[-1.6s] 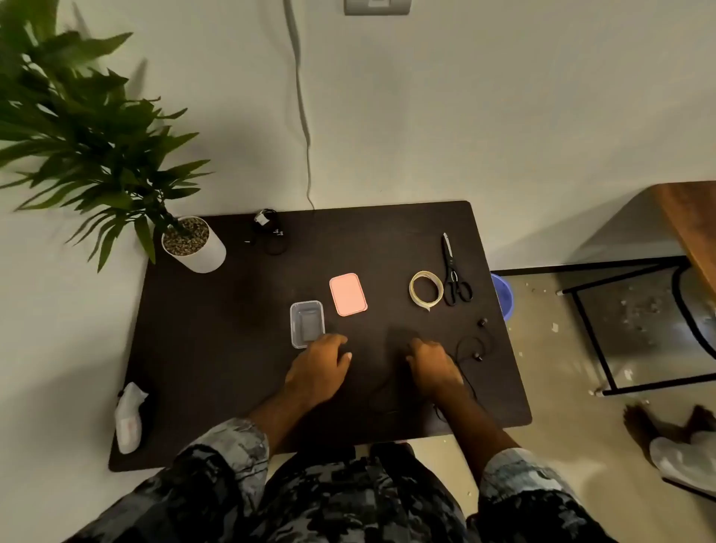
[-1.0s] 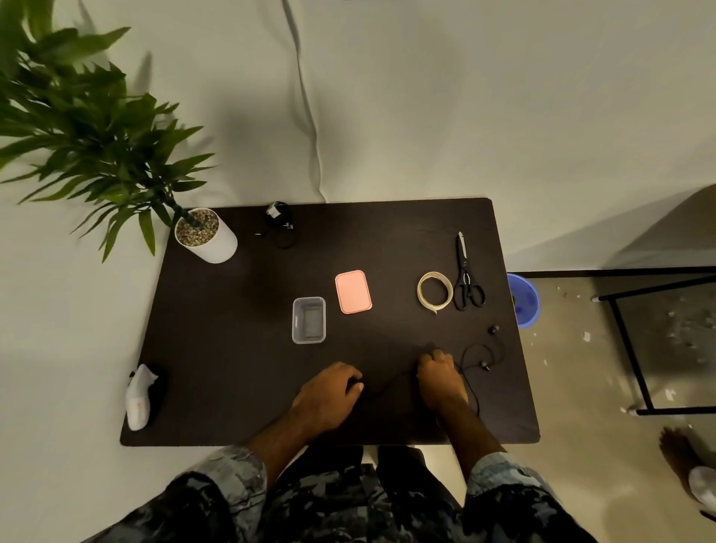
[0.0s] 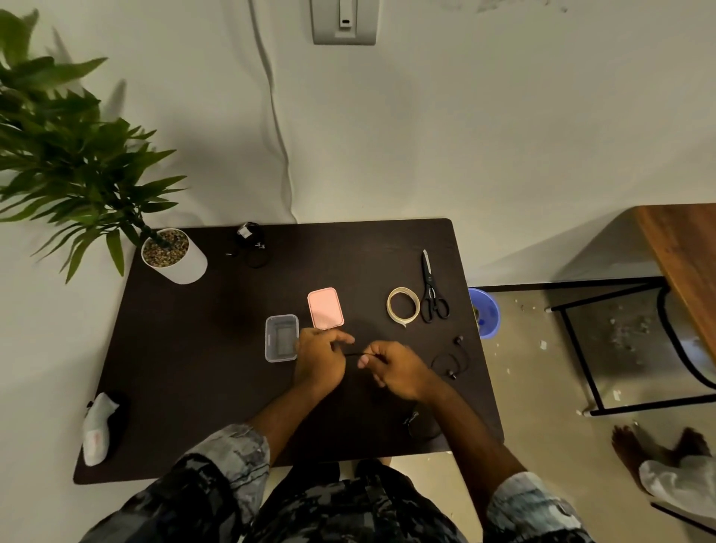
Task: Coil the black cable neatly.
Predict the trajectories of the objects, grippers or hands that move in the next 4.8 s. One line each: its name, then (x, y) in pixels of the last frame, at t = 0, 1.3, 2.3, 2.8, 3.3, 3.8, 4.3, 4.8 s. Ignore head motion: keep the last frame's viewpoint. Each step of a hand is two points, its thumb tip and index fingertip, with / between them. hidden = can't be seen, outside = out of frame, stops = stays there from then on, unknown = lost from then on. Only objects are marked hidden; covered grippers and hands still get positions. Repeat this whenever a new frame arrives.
black earphone cable: (397, 381) (365, 323) (368, 323) (372, 323) (364, 331) (357, 318) (356, 308) (397, 334)
left hand: (333, 346)/(351, 339) (347, 308)/(358, 315) (363, 309)/(372, 330) (364, 319)/(368, 345) (361, 312)/(364, 327) (345, 280)/(364, 280) (338, 280)/(355, 278) (373, 295)/(378, 316)
right hand: (365, 358)/(364, 369) (377, 327)/(380, 339) (376, 298)/(387, 312) (381, 294)/(387, 315) (365, 338)/(371, 355) (363, 339)/(367, 367) (379, 362)/(388, 377) (391, 298)/(391, 311)

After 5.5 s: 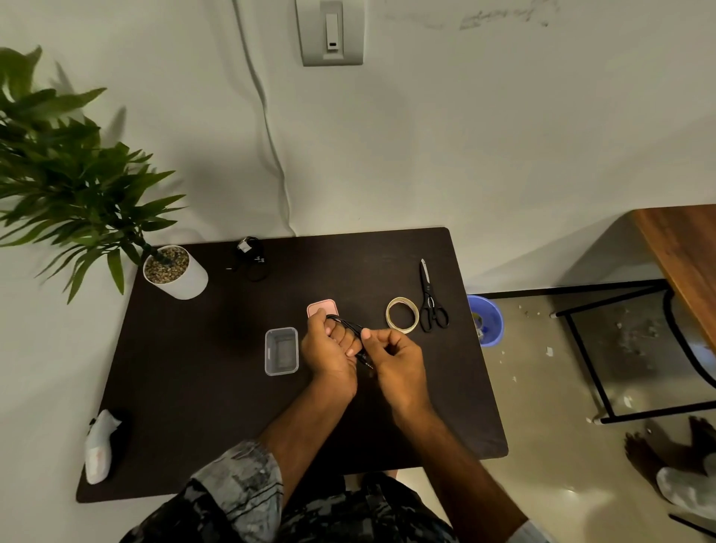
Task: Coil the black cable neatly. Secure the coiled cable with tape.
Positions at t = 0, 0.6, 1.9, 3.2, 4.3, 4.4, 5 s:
black earphone cable: (355, 339) (355, 338) (358, 340) (363, 358) (359, 323) (369, 333) (374, 335)
roll of masking tape: (402, 315) (402, 315) (402, 315) (403, 314) (373, 355) stops
left hand: (326, 312)/(331, 332) (331, 314)/(341, 330) (335, 314)/(346, 335) (354, 340)/(358, 365) (365, 327)/(361, 344) (362, 329)/(361, 350) (367, 326)/(364, 343)
right hand: (367, 335)/(363, 339) (370, 339)/(362, 336) (374, 338)/(366, 338) (403, 340)/(407, 339) (392, 331)/(395, 338) (393, 330)/(396, 337) (404, 326)/(407, 334)

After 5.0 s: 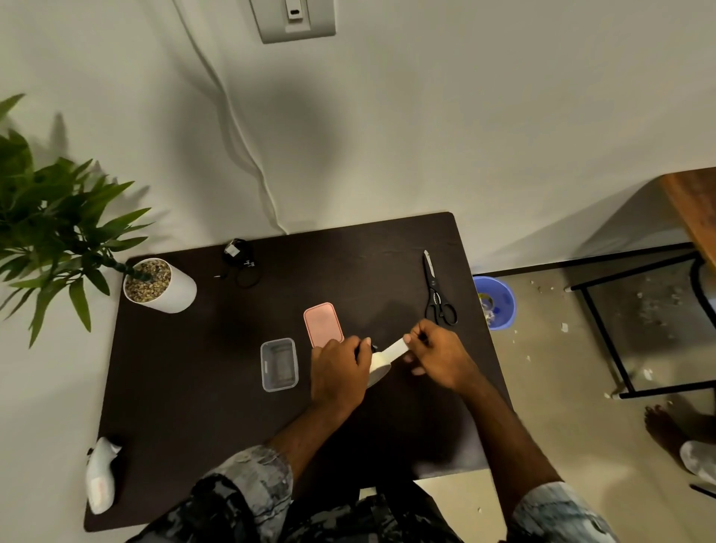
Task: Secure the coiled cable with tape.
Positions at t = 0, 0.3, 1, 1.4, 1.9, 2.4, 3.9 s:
black earphone cable: (375, 348) (369, 338) (361, 335) (347, 333) (328, 331) (338, 341) (357, 354)
roll of masking tape: (375, 368) (376, 360) (365, 355) (362, 352) (335, 353) (341, 365) (358, 375)
black-handled scissors: (434, 292) (435, 290) (435, 301) (432, 334) (385, 389) (369, 390) (420, 380)
left hand: (366, 340)/(364, 358) (366, 336)/(365, 352) (357, 330)/(354, 344) (349, 329)/(348, 346) (321, 329)/(317, 344) (327, 348)/(325, 350) (350, 352)/(345, 353)
right hand: (407, 336)/(411, 344) (428, 321)/(433, 317) (427, 335)/(444, 331) (427, 366)/(439, 365) (380, 435)/(387, 423) (364, 436)/(370, 422) (439, 416)/(446, 399)

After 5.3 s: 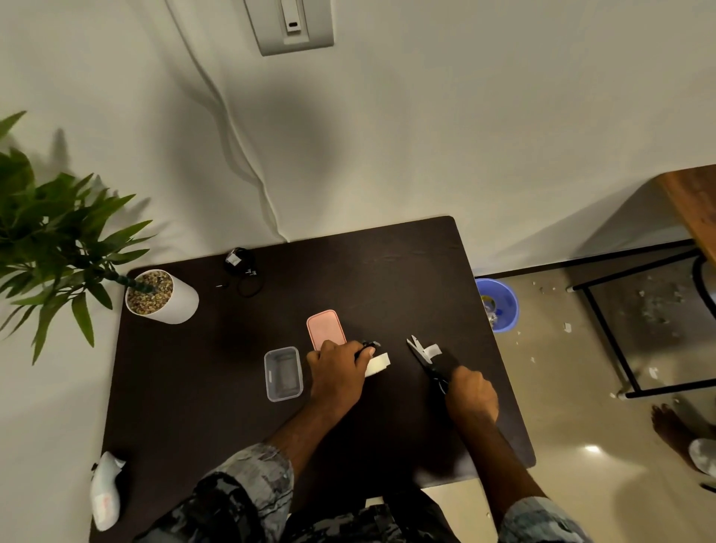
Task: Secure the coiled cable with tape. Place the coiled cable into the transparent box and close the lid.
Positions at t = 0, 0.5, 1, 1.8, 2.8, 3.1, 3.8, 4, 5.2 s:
black earphone cable: (370, 347) (373, 337) (386, 319) (387, 366) (385, 389) (390, 387) (377, 387) (373, 377) (284, 372)
roll of masking tape: (375, 366) (376, 358) (385, 337) (390, 356) stops
small piece of masking tape: (432, 352) (434, 351) (437, 353) (389, 363) (383, 377) (388, 379) (377, 378) (387, 357) (299, 380)
left hand: (369, 346)/(364, 352) (371, 338)/(365, 341) (383, 324)/(379, 331) (384, 351)/(387, 374) (383, 364)/(386, 384) (388, 371)/(384, 370) (375, 371)/(374, 384) (346, 352)/(369, 360) (281, 374)/(288, 375)
right hand: (449, 387)/(455, 381) (439, 354)/(440, 357) (442, 357)/(441, 358) (395, 358)/(395, 362) (391, 378)/(384, 371) (393, 378)/(390, 382) (383, 381)/(385, 391) (390, 363)/(381, 375) (302, 389)/(302, 376)

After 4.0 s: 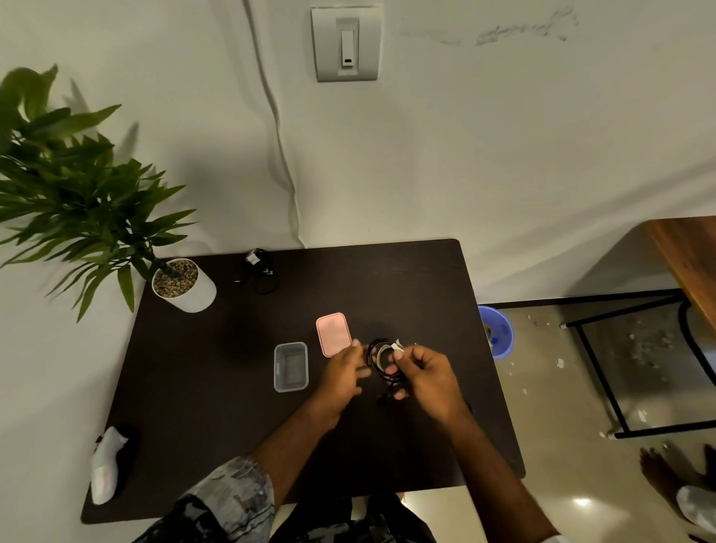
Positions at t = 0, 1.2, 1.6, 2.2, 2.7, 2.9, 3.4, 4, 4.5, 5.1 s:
black earphone cable: (384, 363) (297, 359) (286, 351) (290, 352) (290, 364) (292, 365) (290, 365) (290, 365) (290, 365) hidden
pink lid: (333, 334) (333, 334) (333, 334) (333, 334) (333, 334) (333, 334) (335, 349) (332, 353) (304, 343) (294, 368)
small piece of masking tape: (397, 347) (309, 369) (295, 360) hidden hidden hidden (299, 366) (299, 366) (299, 366) hidden
left hand: (359, 342)/(378, 353) (292, 363)/(297, 365) (286, 357)/(292, 356) (290, 349)/(293, 354) (288, 366)/(290, 365) (286, 370)/(284, 371) (283, 376)/(278, 353) (276, 381)/(273, 360) (277, 362)/(280, 359) (283, 368)/(282, 357)
right hand: (398, 354)/(389, 365) (311, 378)/(312, 367) (298, 366)/(297, 364) (294, 375)/(295, 364) (300, 389)/(299, 377) (310, 373)/(309, 367) (325, 380)/(342, 362) (315, 372)/(350, 357) (308, 366)/(313, 353) (302, 381)/(313, 357)

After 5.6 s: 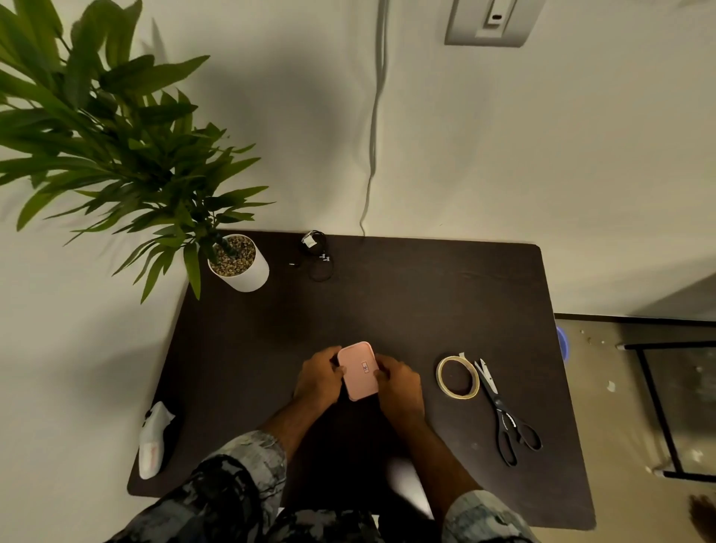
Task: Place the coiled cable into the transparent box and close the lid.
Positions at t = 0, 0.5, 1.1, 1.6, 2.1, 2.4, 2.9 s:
roll of masking tape: (458, 377) (458, 377) (458, 372) (477, 375) stops
black-handled scissors: (500, 408) (500, 408) (500, 408) (505, 391) (508, 363) (513, 359) (513, 359)
pink lid: (359, 371) (361, 369) (365, 366) (372, 364) (389, 365) stops
transparent plastic box: (359, 373) (361, 372) (365, 369) (372, 367) (389, 367) stops
left hand: (343, 369)/(337, 348) (349, 366)/(339, 343) (360, 392)/(343, 342) (365, 389)/(352, 344) (379, 387)/(378, 362) (400, 398)/(397, 377) (408, 407)/(402, 371)
right hand: (379, 370)/(378, 356) (376, 369)/(376, 342) (457, 396)/(458, 377) (506, 420)/(524, 401) (503, 387)/(521, 372) (464, 412)/(465, 390) (481, 384)/(480, 369)

